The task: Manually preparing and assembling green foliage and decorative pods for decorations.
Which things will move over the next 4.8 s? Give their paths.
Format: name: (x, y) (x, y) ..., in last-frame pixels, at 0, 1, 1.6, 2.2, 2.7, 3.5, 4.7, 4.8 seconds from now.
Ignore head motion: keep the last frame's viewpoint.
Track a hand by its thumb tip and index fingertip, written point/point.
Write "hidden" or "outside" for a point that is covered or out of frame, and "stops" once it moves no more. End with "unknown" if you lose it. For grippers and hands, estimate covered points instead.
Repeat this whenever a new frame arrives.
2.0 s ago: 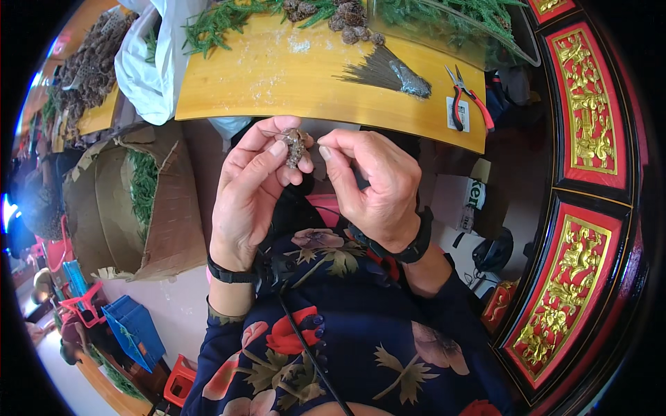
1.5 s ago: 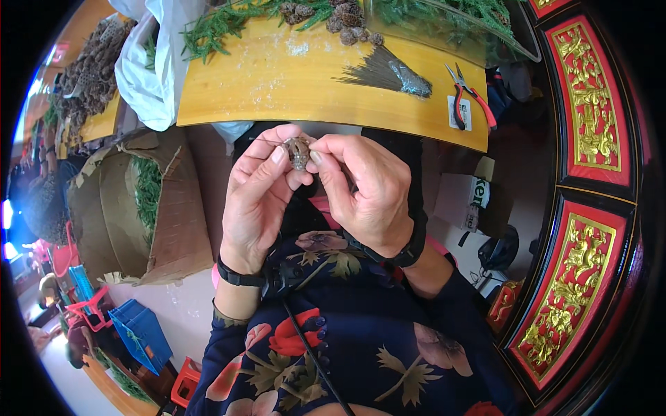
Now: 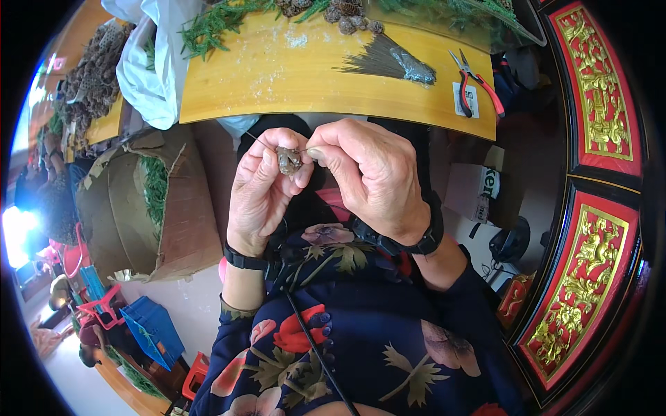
thin piece of wire: (286, 152) (299, 142) (291, 140) (309, 131) (303, 148) (301, 161) (305, 152) (309, 158)
left hand: (259, 150)/(291, 142) (271, 159)/(277, 147) (295, 155)/(283, 133) (299, 147)/(307, 151) (294, 158)/(302, 164) (290, 158)/(299, 168) (301, 156)/(308, 159) (303, 156)/(309, 161)
right hand: (323, 145)/(324, 144) (337, 128)/(340, 118) (296, 149)/(297, 146) (316, 142)/(317, 137) (314, 146)/(305, 137) (319, 158)/(306, 152) (326, 151)/(314, 141) (328, 155)/(317, 149)

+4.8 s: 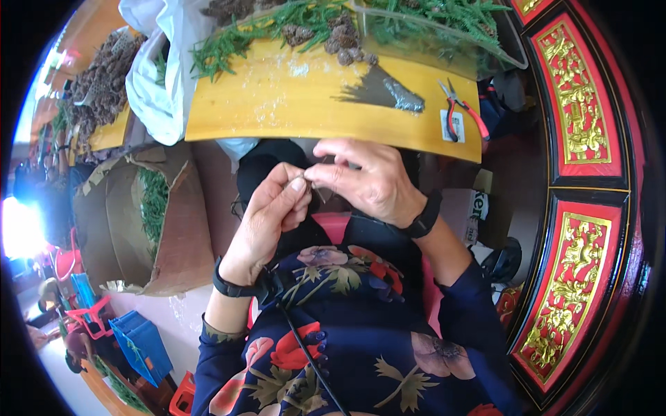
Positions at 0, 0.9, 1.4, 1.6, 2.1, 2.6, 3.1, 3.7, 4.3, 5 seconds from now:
small brown pine cone: hidden (321, 185) (354, 173) (352, 178) (349, 186) (340, 188) (338, 182) (315, 182) (327, 179) (325, 184)
green fir sprig: hidden hidden hidden hidden (290, 24) (254, 33) (282, 91) (298, 160) (303, 155) (312, 160)
left hand: (302, 177)/(308, 182) (328, 189)/(322, 177) (318, 123)/(306, 109) (273, 37)/(264, 35) (276, 15)/(273, 12) (229, 31)/(234, 32) (267, 93)/(268, 98) (283, 157)/(291, 150) (285, 152)/(291, 155) (302, 162)/(296, 146)
right hand: (325, 177)/(315, 171) (338, 183)/(332, 181) (375, 163)/(370, 162) (371, 165)/(366, 163) (364, 173)/(361, 171) (354, 175)/(352, 174) (352, 170)/(351, 170) (326, 163)/(324, 166) (331, 166)/(337, 166) (331, 169)/(337, 166)

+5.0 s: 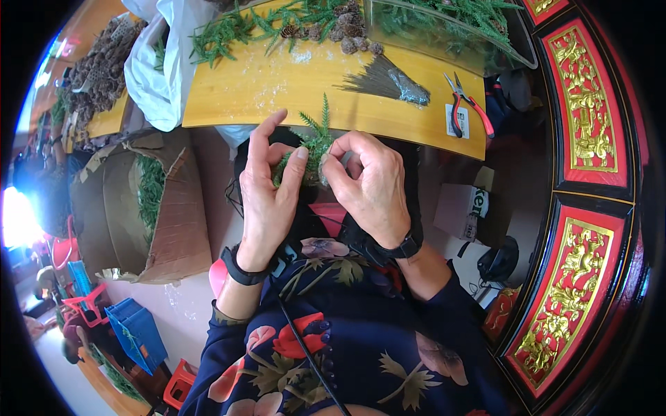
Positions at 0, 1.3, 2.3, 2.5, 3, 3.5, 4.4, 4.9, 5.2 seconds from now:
small brown pine cone: (325, 175) hidden (324, 175) (325, 179) (325, 190) (321, 201) (307, 201) stops
green fir sprig: (312, 149) (305, 149) (310, 152) (302, 167) (309, 172) (309, 180) (310, 186) (298, 180) (311, 187)
left hand: (302, 150)/(296, 134) (284, 150)/(294, 142) (309, 165)/(305, 161) (311, 169)/(308, 166) (317, 177)/(316, 173) (316, 177)/(316, 177) (311, 175)/(318, 178) (306, 175)/(307, 174) (307, 179)/(314, 174)
right hand: (331, 159)/(338, 156) (317, 165)/(318, 152) (326, 158)/(330, 150) (317, 149)/(317, 140) (325, 155)/(315, 147) (322, 166)/(318, 165) (320, 166)/(321, 160) (324, 165)/(327, 155) (325, 173)/(312, 157)

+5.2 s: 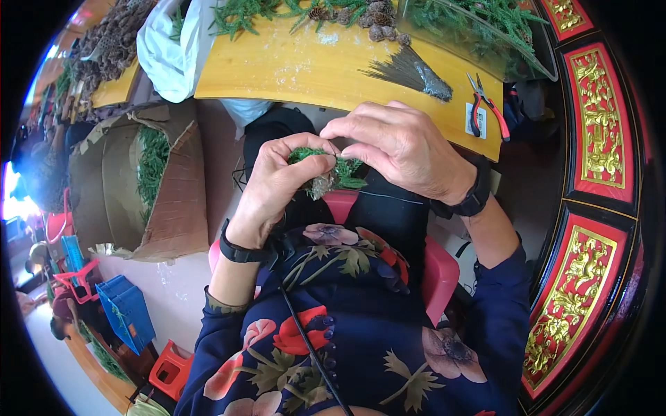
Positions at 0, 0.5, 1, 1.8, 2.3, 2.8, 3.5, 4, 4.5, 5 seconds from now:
small brown pine cone: (322, 185) (313, 190) (318, 187) (310, 187) (310, 189) (305, 187) (298, 185) (299, 196) (301, 184) (296, 181)
green fir sprig: (331, 168) (329, 174) (323, 163) (321, 167) (326, 170) (322, 162) (323, 182) (327, 203) (328, 179) (318, 158)
red-handled pliers: (481, 100) (481, 100) (481, 100) (481, 100) (481, 100) (481, 94) (473, 116) (373, 148) (365, 143) (362, 149)
thin piece of wire: (335, 152) hidden hidden (331, 149) (324, 143) (317, 137) (319, 143) (329, 157) (321, 143) (315, 131)
left hand: (328, 160)/(335, 155) (328, 166)/(333, 162) (328, 160)/(329, 162) (324, 159)/(325, 159) (329, 166)/(327, 165) (316, 150)/(313, 147) (316, 161)/(314, 150) (319, 180)/(324, 167) (324, 159)/(321, 148) (318, 145)/(313, 142)
right hand: (349, 155)/(338, 137) (348, 157)/(336, 146) (349, 151)/(341, 138) (351, 152)/(345, 141) (343, 156)/(339, 147) (456, 98)/(482, 85) (471, 131)/(478, 118) (387, 149)/(383, 128) (378, 153)/(372, 136) (376, 168)/(381, 155)

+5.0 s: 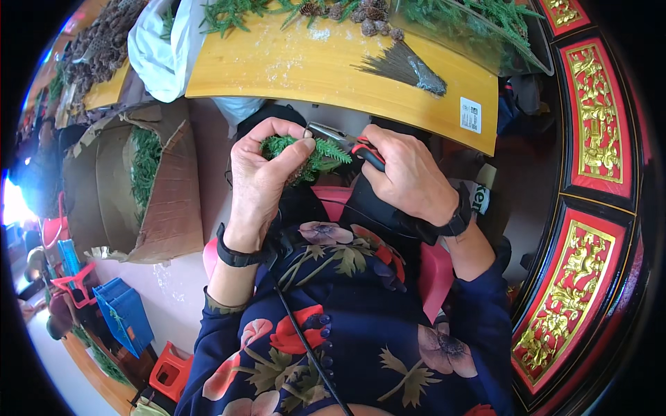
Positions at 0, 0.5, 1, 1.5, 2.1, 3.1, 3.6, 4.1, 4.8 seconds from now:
small brown pine cone: (289, 179) (284, 176) (276, 154) hidden hidden hidden hidden hidden (288, 164)
green fir sprig: (310, 155) (301, 162) (292, 159) (268, 138) (270, 141) (281, 152) (281, 147) (279, 150) (296, 157)
red-handled pliers: (355, 145) (340, 149) (305, 122) (301, 136) (308, 142) (317, 145) (325, 143) stops
left hand: (310, 142)/(305, 139) (298, 145)/(291, 138) (283, 134)/(285, 129) (271, 131)/(267, 123) (272, 140)/(266, 129) (284, 147)/(278, 134) (292, 145)/(271, 118) (294, 149)/(261, 115) (287, 141)/(283, 129)
right hand: (370, 163)/(374, 150) (361, 166)/(359, 150) (343, 111)/(342, 106) (339, 147)/(336, 129) (337, 158)/(331, 147) (345, 163)/(345, 149) (353, 163)/(347, 143) (361, 159)/(359, 142) (348, 158)/(350, 150)

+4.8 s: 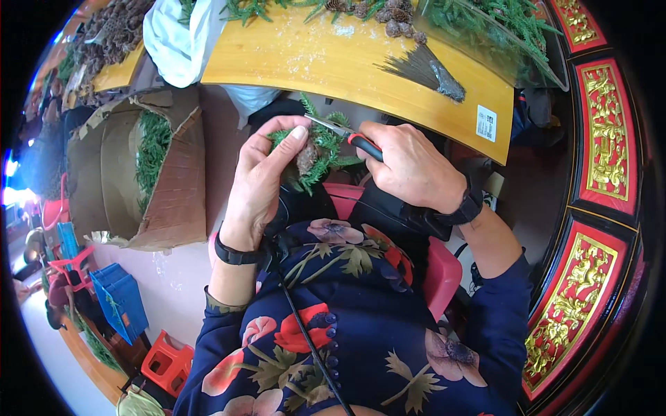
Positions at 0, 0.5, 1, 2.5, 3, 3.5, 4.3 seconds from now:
small brown pine cone: (307, 158) (297, 168) (351, 80) hidden hidden hidden hidden
green fir sprig: (315, 152) (304, 148) (337, 67) hidden hidden hidden hidden
red-handled pliers: (351, 136) (345, 147) (416, 82) (492, 92) (483, 96) stops
left hand: (309, 135)/(304, 123) (298, 140)/(298, 140) (275, 132)/(271, 108) (288, 144)/(285, 137) (267, 149)/(268, 147) (217, 148)/(220, 148) (238, 117)/(228, 104)
right hand: (367, 157)/(369, 149) (361, 163)/(364, 152) (410, 93)/(413, 86) (487, 96)/(503, 93) (455, 126)/(457, 129) (185, 114)/(189, 111) (314, 133)/(328, 140)

